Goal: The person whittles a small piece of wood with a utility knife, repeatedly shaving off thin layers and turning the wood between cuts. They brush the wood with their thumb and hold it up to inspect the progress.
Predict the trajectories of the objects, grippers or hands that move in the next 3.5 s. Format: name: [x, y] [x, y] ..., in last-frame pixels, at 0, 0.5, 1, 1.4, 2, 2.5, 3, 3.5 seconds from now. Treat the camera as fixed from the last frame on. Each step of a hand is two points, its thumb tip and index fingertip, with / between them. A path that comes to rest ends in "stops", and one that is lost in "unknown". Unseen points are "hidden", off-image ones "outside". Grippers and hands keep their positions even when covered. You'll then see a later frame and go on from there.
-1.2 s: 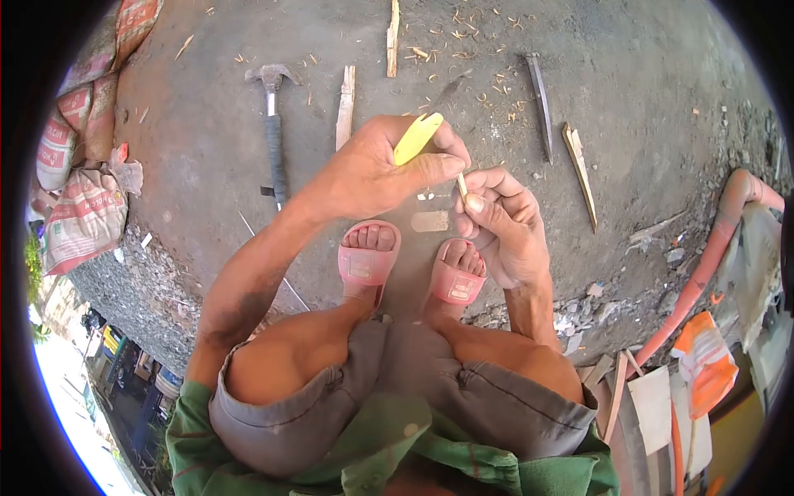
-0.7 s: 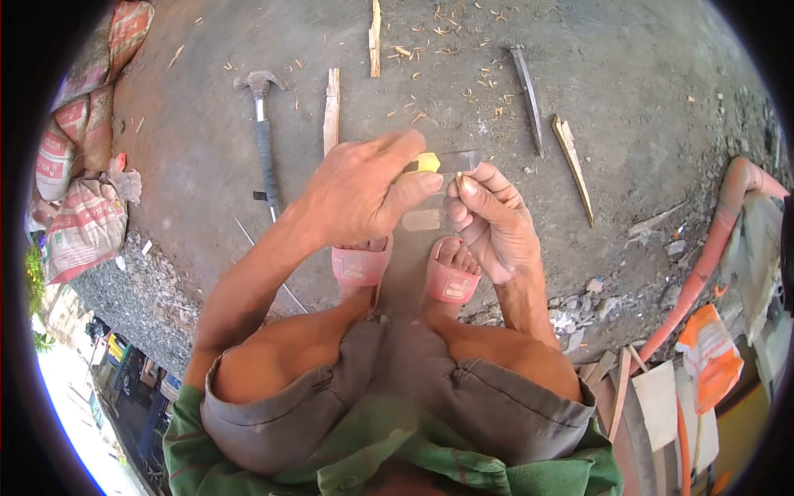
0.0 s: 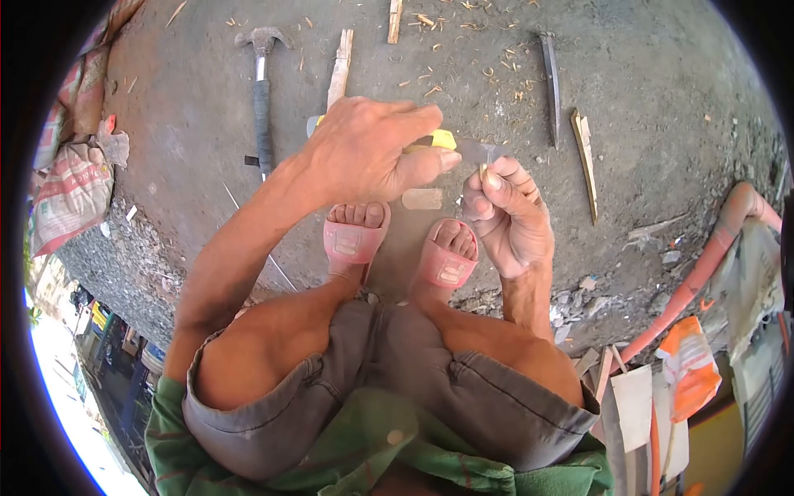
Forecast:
yellow utility knife: [407, 138] [427, 164] [409, 139] [416, 145] [372, 96] [418, 134] [416, 143] [428, 162]
small wooden peg: [484, 175] [470, 158] [470, 170] [471, 172] [470, 171] [465, 174] [478, 145] [478, 142]
left hand: [446, 161]/[418, 135] [460, 186]/[428, 160] [442, 157]/[410, 139] [450, 163]/[416, 146] [413, 107]/[380, 102] [448, 163]/[438, 157] [463, 158]/[451, 158] [456, 183]/[424, 158]
right hand: [495, 182]/[492, 163] [480, 183]/[476, 157] [480, 175]/[478, 159] [481, 175]/[476, 157] [483, 189]/[479, 172] [485, 177]/[472, 172] [484, 160]/[481, 148] [491, 160]/[487, 142]

